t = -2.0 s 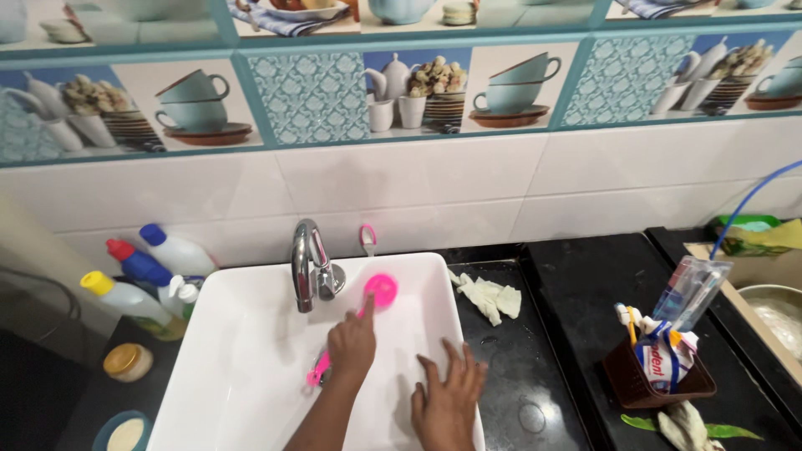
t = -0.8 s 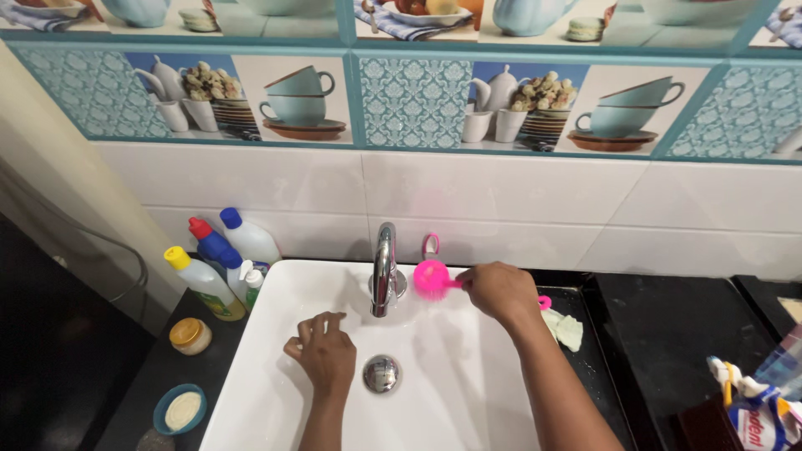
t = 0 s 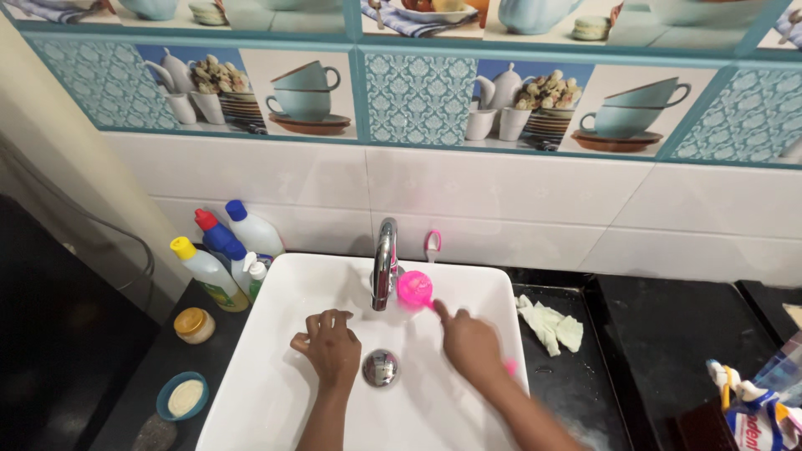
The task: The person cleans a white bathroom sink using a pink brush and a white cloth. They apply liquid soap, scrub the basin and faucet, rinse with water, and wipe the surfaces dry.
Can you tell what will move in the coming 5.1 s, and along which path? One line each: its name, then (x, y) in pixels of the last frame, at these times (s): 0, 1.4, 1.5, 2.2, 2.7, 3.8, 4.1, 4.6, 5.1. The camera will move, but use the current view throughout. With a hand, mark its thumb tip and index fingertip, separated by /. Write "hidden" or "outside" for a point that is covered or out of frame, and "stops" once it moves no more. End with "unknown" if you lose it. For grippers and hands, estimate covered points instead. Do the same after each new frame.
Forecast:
pink scrub brush: (429, 301) (478, 371) (452, 390) (515, 448) (304, 426) (255, 422) (294, 310) (327, 395) (307, 431)
left hand: (340, 331)/(347, 318) (333, 331)/(340, 318) (331, 331)/(340, 319) (287, 351)/(297, 346) (204, 383)/(215, 376) (205, 362)/(216, 350) (228, 364)/(227, 348) (249, 366)/(246, 345) (245, 368)/(252, 345)
right hand: (450, 324)/(436, 299) (512, 373)/(482, 366) (484, 394)/(456, 386) outside/(513, 441) (341, 424)/(322, 415) (306, 432)/(270, 408) (306, 336)/(299, 307) (358, 420)/(334, 381) (341, 419)/(323, 399)

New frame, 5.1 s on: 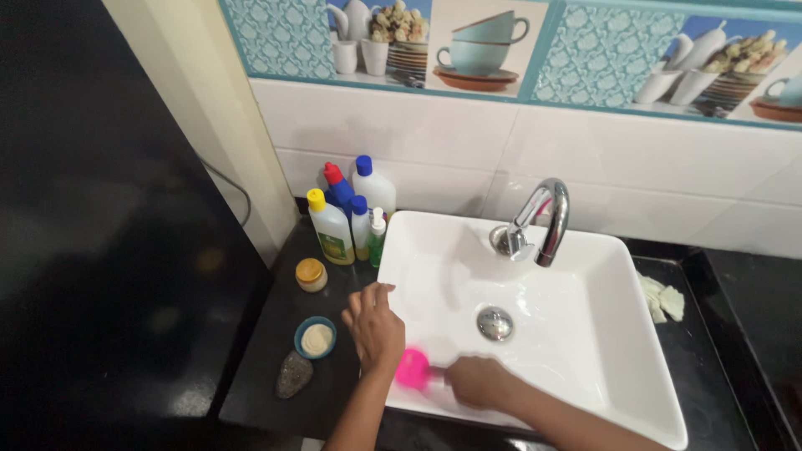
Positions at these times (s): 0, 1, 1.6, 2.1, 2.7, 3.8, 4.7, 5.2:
pink scrub brush: (427, 372) (587, 314) (695, 446) (448, 377) (476, 295) (439, 294) (596, 335) (615, 382)
left hand: (382, 308)/(388, 287) (414, 317)/(419, 315) (420, 318)/(424, 315) (425, 305)/(432, 302) (412, 293)/(414, 292) (408, 293)/(413, 293) (409, 295)/(412, 296) (474, 314)/(481, 310)
right hand: (462, 364)/(439, 345) (589, 337)/(591, 307) outside/(700, 443) (477, 390)/(450, 377) (500, 322)/(486, 291) (461, 307)/(445, 286) (603, 366)/(588, 332) (655, 416)/(632, 383)

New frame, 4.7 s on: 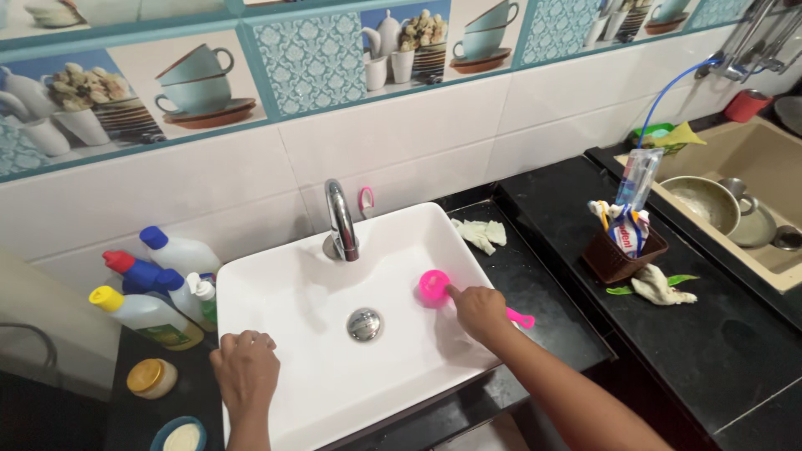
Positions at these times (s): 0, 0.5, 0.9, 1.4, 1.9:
pink scrub brush: (447, 292) (468, 324) (450, 293) (452, 290) (448, 296)
left hand: (265, 347)/(270, 345) (337, 331)/(342, 323) (333, 332)/(341, 329) (342, 330)/(349, 326) (341, 330)/(348, 328)
right hand: (462, 314)/(442, 293) (502, 335)/(480, 318) (484, 313)/(464, 295) (472, 298)/(470, 300) (475, 304)/(464, 299)

